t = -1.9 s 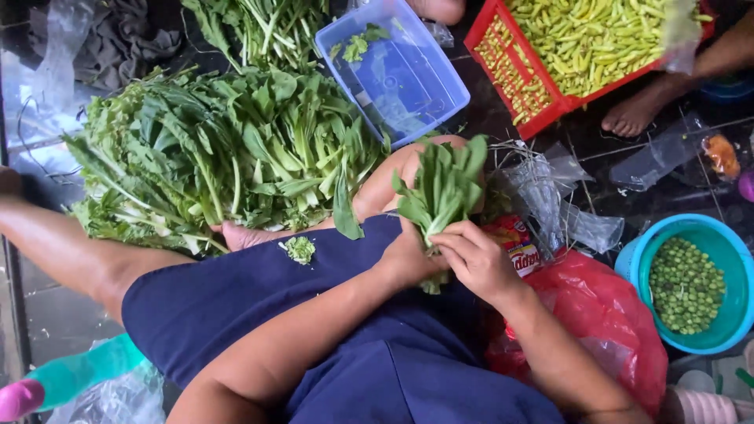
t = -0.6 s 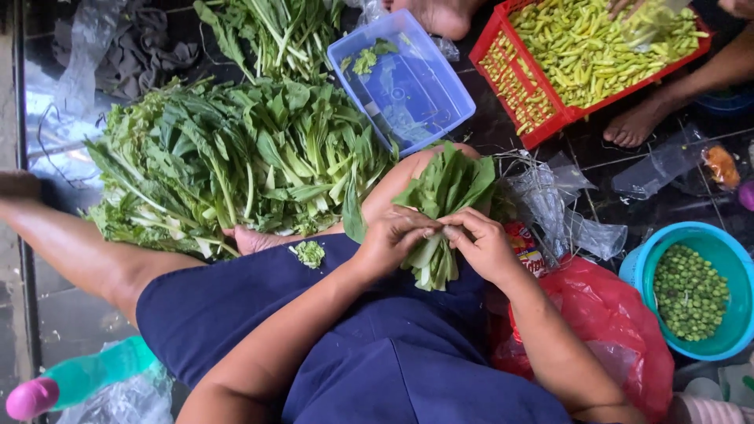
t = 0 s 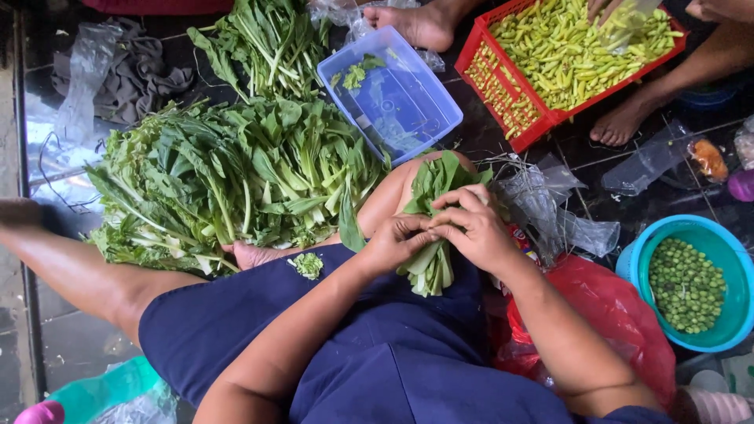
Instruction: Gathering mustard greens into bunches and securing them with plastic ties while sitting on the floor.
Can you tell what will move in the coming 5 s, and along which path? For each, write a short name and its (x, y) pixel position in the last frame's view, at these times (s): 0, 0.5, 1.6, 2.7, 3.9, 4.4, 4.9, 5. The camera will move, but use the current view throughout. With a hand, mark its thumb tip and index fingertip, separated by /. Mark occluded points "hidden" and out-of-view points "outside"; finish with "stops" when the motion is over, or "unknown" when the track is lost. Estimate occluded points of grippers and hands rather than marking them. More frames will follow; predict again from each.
thin plastic tie: (431, 226) (438, 233) (440, 235) (438, 239) (441, 239) (445, 242) (441, 236) (439, 237)
left hand: (437, 239)/(438, 236) (438, 243)/(439, 238) (436, 248)/(430, 246) (434, 238)/(426, 239) (425, 242)/(420, 248) (450, 254)/(449, 244) (445, 247)/(441, 246) (447, 246)/(443, 245)
right hand: (429, 228)/(430, 225) (444, 243)/(446, 220) (449, 237)/(453, 240) (450, 246)/(451, 241) (475, 225)/(486, 224) (451, 247)/(463, 248) (453, 239)/(452, 235) (454, 238)/(453, 236)

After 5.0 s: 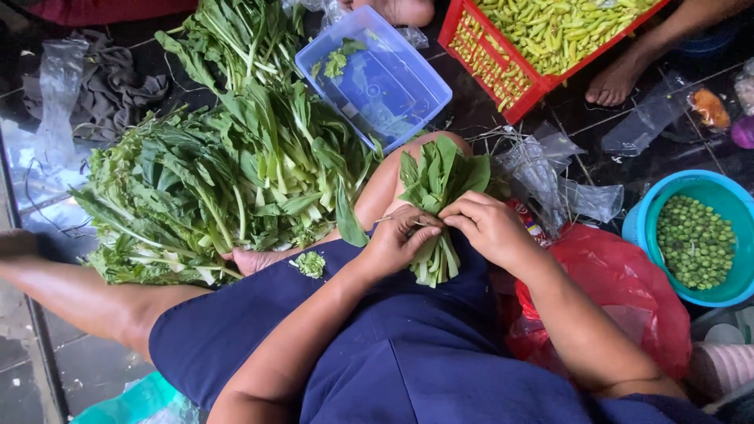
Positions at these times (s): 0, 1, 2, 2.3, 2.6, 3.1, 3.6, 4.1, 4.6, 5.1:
bunch of mustard greens: (438, 203) (448, 200) (442, 200) (443, 202) (442, 200) (459, 192) (411, 20) (358, 45) stops
bunch of mustard greens: hidden hidden hidden hidden hidden hidden hidden hidden (306, 230) (300, 212)
thin plastic tie: (431, 223) (436, 220) (440, 224) (438, 223) (437, 223) (408, 164) (382, 111) (358, 62) stops
left hand: (439, 231)/(436, 230) (439, 230)/(404, 171) (440, 226)/(440, 219) (439, 225)/(438, 225) (424, 227)/(420, 228) (440, 232)/(436, 216) (336, 181)/(330, 164) (346, 196)/(334, 208) (310, 212)/(309, 213) (280, 202)/(293, 194)
right hand: (447, 222)/(446, 220) (445, 222)/(447, 215) (446, 226)/(440, 227) (444, 230)/(441, 230) (453, 221)/(458, 217) (457, 218)/(458, 213) (382, 54)/(410, 56) (377, 176)/(370, 168) (383, 138)/(381, 132) (302, 196)/(293, 191)

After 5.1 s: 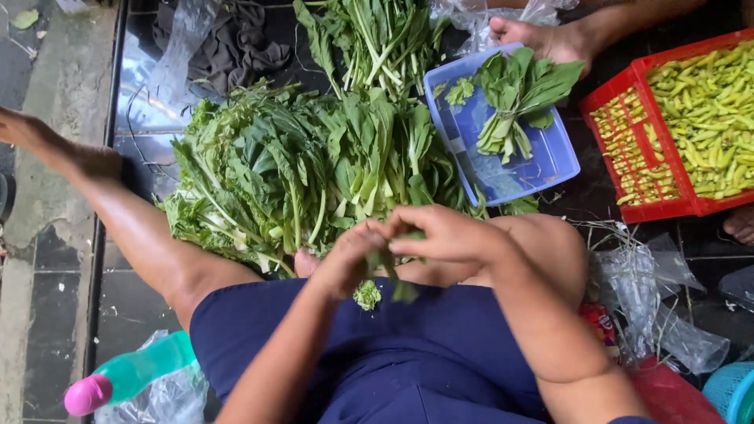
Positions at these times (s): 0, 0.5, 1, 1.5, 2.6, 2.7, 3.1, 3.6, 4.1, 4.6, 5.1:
bunch of mustard greens: (386, 259) (384, 262) (373, 157) (383, 148) (391, 152) (403, 141) (412, 136) (361, 166) (367, 208) (369, 195) (401, 239)
left hand: (370, 239)/(384, 232) (380, 244)/(398, 242) (395, 186)/(365, 164) (373, 172)/(355, 171) (360, 163)/(370, 168) (362, 169)/(372, 171) (380, 160)/(404, 172) (387, 182)/(412, 183) (370, 201)/(394, 195) (404, 225)/(421, 203) (416, 232)/(429, 239)
right hand: (398, 248)/(388, 234) (428, 222)/(447, 209) (431, 161)/(437, 152) (390, 176)/(416, 166) (411, 169)/(432, 160) (429, 161)/(426, 154) (437, 151)/(425, 151) (397, 234)/(404, 185) (426, 275)/(434, 239) (449, 253)/(442, 230) (415, 295)/(414, 244)

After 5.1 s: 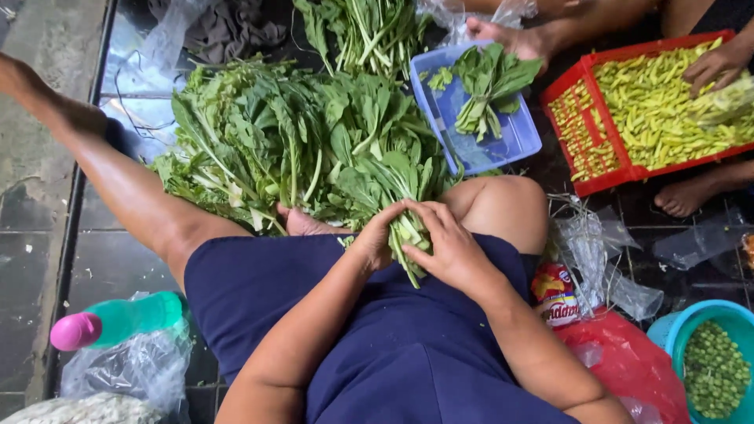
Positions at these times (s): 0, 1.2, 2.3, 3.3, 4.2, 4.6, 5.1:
bunch of mustard greens: (392, 206) (383, 190) (384, 216) (383, 238) (369, 242) stops
left hand: (404, 202)/(415, 212) (386, 184)/(403, 187) (358, 237)/(431, 203) (379, 241)/(404, 241) (365, 253)/(389, 251) (360, 265)/(382, 263) (374, 244)/(385, 257)
right hand: (407, 251)/(406, 204) (438, 237)/(441, 229) (438, 218)/(433, 214) (449, 235)/(441, 233) (437, 252)/(435, 248) (455, 191)/(455, 186) (390, 282)/(394, 264)

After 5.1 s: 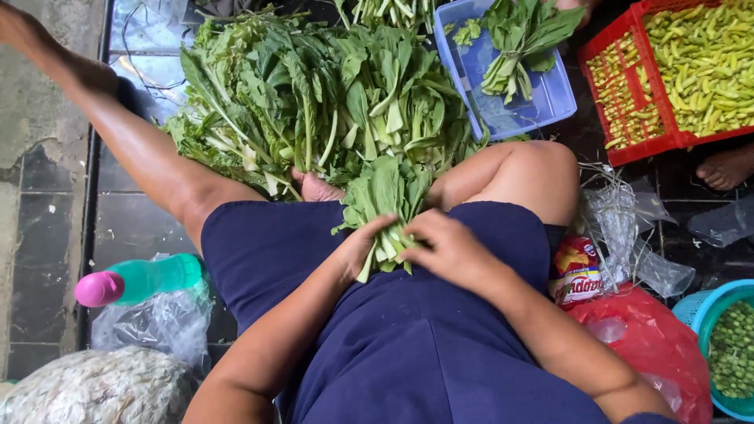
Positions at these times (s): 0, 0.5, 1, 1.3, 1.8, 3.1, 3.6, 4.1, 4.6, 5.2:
bunch of mustard greens: (384, 212) (440, 216) (416, 205) (430, 202) (426, 195) (357, 176) (316, 174) (487, 211) (512, 220) (509, 219)
thin plastic tie: hidden hidden hidden hidden hidden (683, 187) (501, 188) (521, 239) (495, 222) (464, 201)
left hand: (386, 215)/(397, 228) (476, 252)/(457, 247) (397, 196)/(421, 214) (372, 182)/(413, 186) (390, 177)/(456, 187) (327, 168)/(377, 149) (283, 181)/(342, 116) (524, 219)/(500, 222) (534, 184)/(475, 201) (446, 202)/(439, 194)
right hand: (403, 255)/(407, 237) (459, 217)/(444, 210) (400, 230)/(424, 235) (413, 218)/(443, 203) (369, 198)/(408, 197) (718, 235)/(723, 227) (537, 207)/(532, 202) (531, 247)/(534, 243) (513, 258)/(520, 256) (501, 257)/(513, 248)

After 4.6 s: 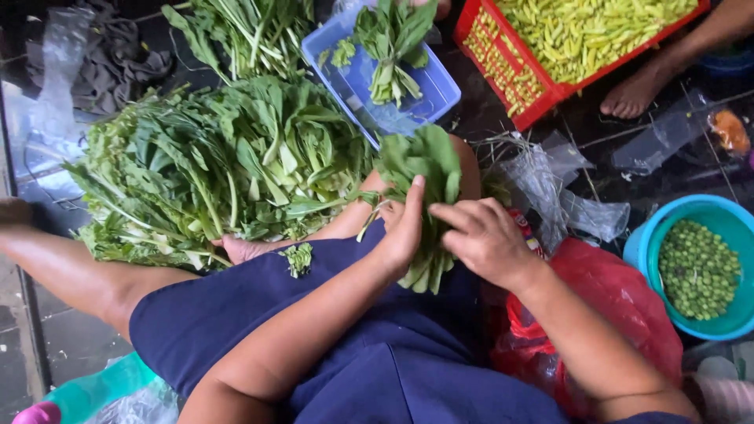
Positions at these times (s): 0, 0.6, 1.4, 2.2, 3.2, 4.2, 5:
thin plastic tie: (420, 205) (382, 197) (437, 223) (445, 215) (448, 213) (446, 214) (436, 221)
left hand: (422, 163)/(394, 192) (370, 203)/(366, 197) (424, 242)/(430, 233) (445, 226)/(440, 226) (449, 247)/(444, 239) (422, 228)/(417, 227) (440, 229)/(433, 229)
right hand: (436, 236)/(442, 232) (427, 239)/(436, 226) (439, 220)/(449, 210) (448, 211)/(454, 207) (456, 215)/(447, 224) (459, 208)/(458, 208) (440, 218)/(442, 218)

